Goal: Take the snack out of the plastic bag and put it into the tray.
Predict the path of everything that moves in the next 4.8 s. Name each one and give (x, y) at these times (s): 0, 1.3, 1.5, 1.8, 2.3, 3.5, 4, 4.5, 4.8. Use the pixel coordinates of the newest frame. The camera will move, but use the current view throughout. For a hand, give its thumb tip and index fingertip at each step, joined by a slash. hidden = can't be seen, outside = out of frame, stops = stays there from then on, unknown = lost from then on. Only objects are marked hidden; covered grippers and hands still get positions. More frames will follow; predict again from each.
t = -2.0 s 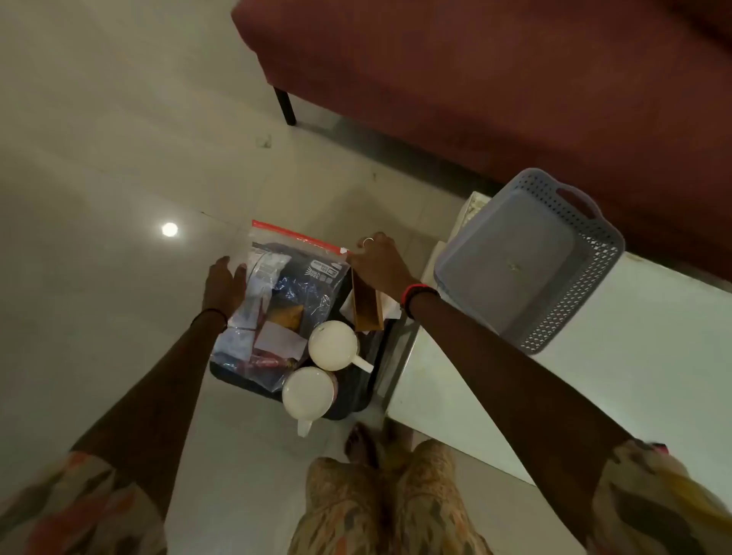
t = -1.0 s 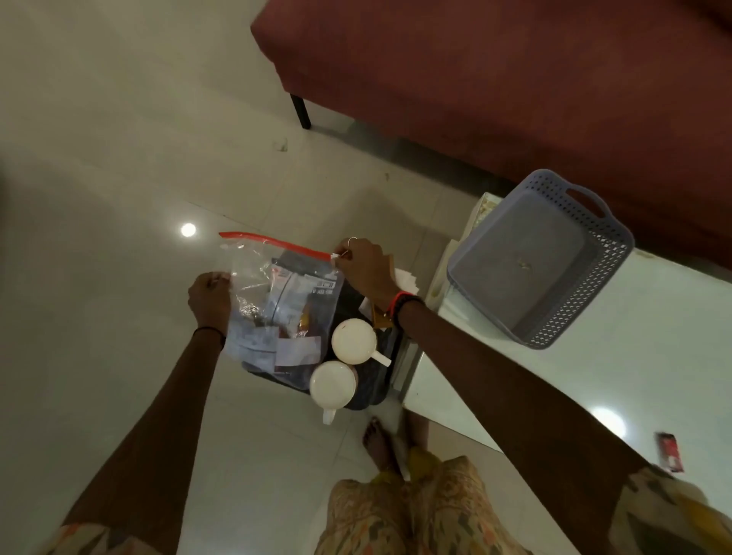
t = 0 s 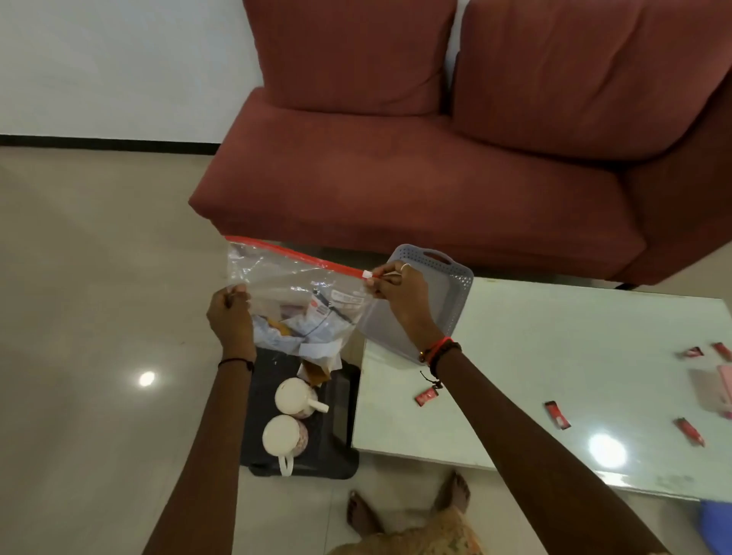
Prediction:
clear zip bag with red seal: (297, 301) (553, 340) (553, 342) (558, 341) (584, 336) (569, 342) (530, 370) (542, 366) (523, 337)
white snack packet with black trim: (326, 311) (580, 346) (576, 352) (577, 348) (609, 335) hidden hidden hidden hidden
yellow and red snack packet: hidden hidden hidden hidden hidden hidden (525, 357) (520, 336) (516, 322)
left hand: (241, 289)/(243, 288) (578, 305)/(569, 298) (588, 303)/(569, 304) (583, 305)/(568, 305) (544, 331)/(529, 329) (557, 302)/(545, 306) (519, 320)/(509, 319) (536, 324)/(528, 321) (516, 289)/(509, 290)
right hand: (371, 282)/(375, 279) (582, 305)/(569, 303) (591, 308)/(575, 307) (605, 308)/(592, 305) (652, 292)/(639, 287) (630, 292)/(616, 290) (555, 381)/(537, 378) (523, 362)/(520, 353) (503, 342)/(501, 338)

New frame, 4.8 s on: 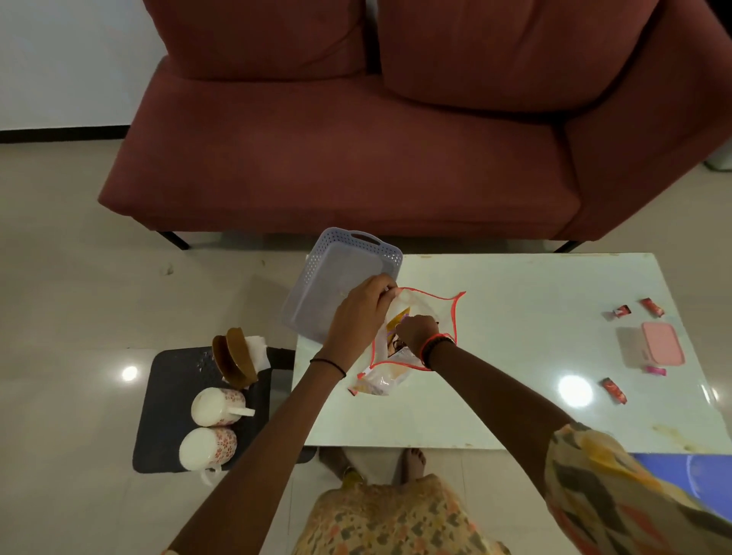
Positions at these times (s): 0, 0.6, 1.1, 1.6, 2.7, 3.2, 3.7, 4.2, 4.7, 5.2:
clear zip bag with red seal: (403, 338) (313, 268) (290, 247) (284, 254) (307, 267) (356, 288) (369, 315) (318, 305) (295, 280) (289, 277)
white snack packet with black trim: hidden (322, 265) (374, 191) (378, 254) stops
yellow and red snack packet: (396, 323) (329, 276) (289, 247) (281, 257) (300, 267) (308, 279) (316, 291) (325, 306) (333, 180) (340, 239)
white snack packet with red trim: hidden hidden hidden (276, 279) (298, 286) hidden hidden hidden (279, 297) (269, 288)
left hand: (393, 287)/(390, 287) (311, 226)/(311, 229) (274, 218)/(276, 222) (267, 223)/(268, 225) (291, 245)/(292, 243) (337, 264)/(342, 257) (354, 290)/(352, 279) (307, 262)/(311, 265) (283, 254)/(288, 257) (275, 258)/(280, 258)
right hand: (406, 334)/(408, 328) (332, 259)/(329, 239) (380, 190)/(390, 182) (384, 247)/(386, 242) (367, 203)/(371, 204) unknown

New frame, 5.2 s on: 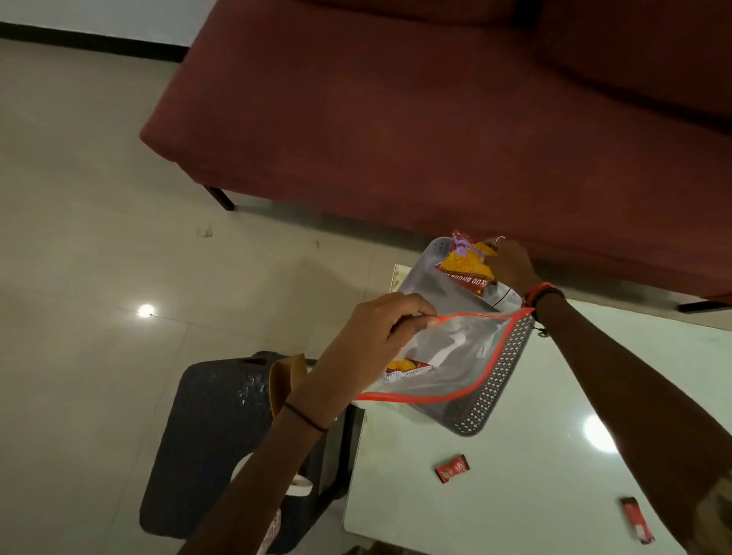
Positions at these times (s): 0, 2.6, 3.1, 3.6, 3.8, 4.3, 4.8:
clear zip bag with red seal: (446, 357) (704, 534) (590, 505) (463, 423) (437, 412) (407, 393) (410, 388)
white snack packet with red trim: (407, 367) hidden (626, 436) (545, 299) (513, 310) (497, 303) (491, 308)
left hand: (426, 316)/(429, 313) (678, 458)/(657, 433) (526, 397)/(553, 396) (422, 357)/(431, 357) (387, 345)/(389, 342) (360, 334)/(367, 332) (364, 334)/(369, 332)

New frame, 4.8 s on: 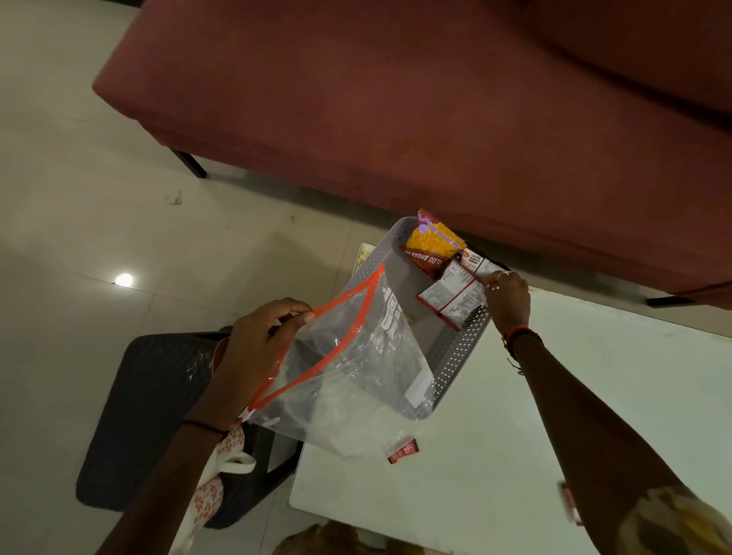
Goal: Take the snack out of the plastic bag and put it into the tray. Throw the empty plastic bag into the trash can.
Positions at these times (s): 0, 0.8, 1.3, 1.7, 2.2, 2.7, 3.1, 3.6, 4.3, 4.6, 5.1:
clear zip bag with red seal: (349, 372) (398, 375) (491, 439) outside outside outside outside outside outside stops
left hand: (304, 313)/(310, 312) (375, 353)/(379, 361) (437, 459)/(438, 458) outside outside outside outside outside outside outside outside
right hand: (493, 287)/(486, 280) (387, 429)/(442, 339) (574, 469)/(565, 457) unknown

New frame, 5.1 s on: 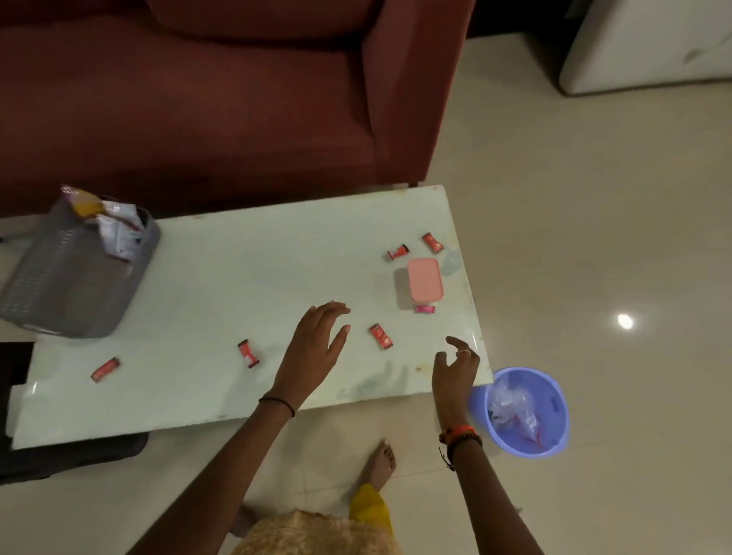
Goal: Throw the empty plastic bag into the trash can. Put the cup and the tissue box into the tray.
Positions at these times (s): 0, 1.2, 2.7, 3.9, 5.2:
white mug with red pattern: outside outside outside (5, 298) (86, 261)
white mug with red pattern: outside outside outside outside (67, 249)
left hand: (337, 328)/(340, 311) outside outside outside (52, 255)/(33, 235)
right hand: (438, 357)/(439, 342) outside/(5, 381) outside outside/(12, 275) (56, 272)/(95, 246)

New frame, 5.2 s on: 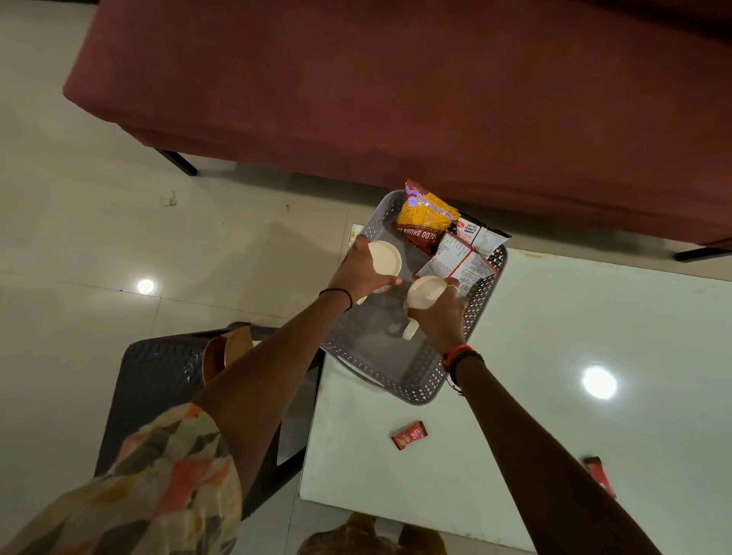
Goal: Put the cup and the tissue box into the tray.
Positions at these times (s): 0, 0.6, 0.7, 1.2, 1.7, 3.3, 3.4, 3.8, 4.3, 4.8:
brown wooden tissue holder: (226, 352) (226, 352) (226, 352) (239, 374) (235, 364) (360, 322) (369, 324) (379, 333) (376, 336) (369, 339)
left hand: (401, 282)/(368, 242) (389, 270)/(359, 239) (375, 269)/(349, 243) (218, 368)/(229, 329) (196, 361)/(236, 341) (337, 330)/(345, 305) (349, 331)/(357, 305) (360, 337)/(370, 311) (350, 327)/(346, 291) (240, 366)/(227, 362)
right hand: (407, 310)/(446, 282) (412, 301)/(459, 269) (417, 293)/(461, 261) (263, 378)/(308, 334) (192, 415)/(239, 370) (372, 350)/(381, 338) (380, 349)/(390, 335) (391, 350)/(397, 339) (383, 340)/(397, 337) (263, 356)/(287, 347)

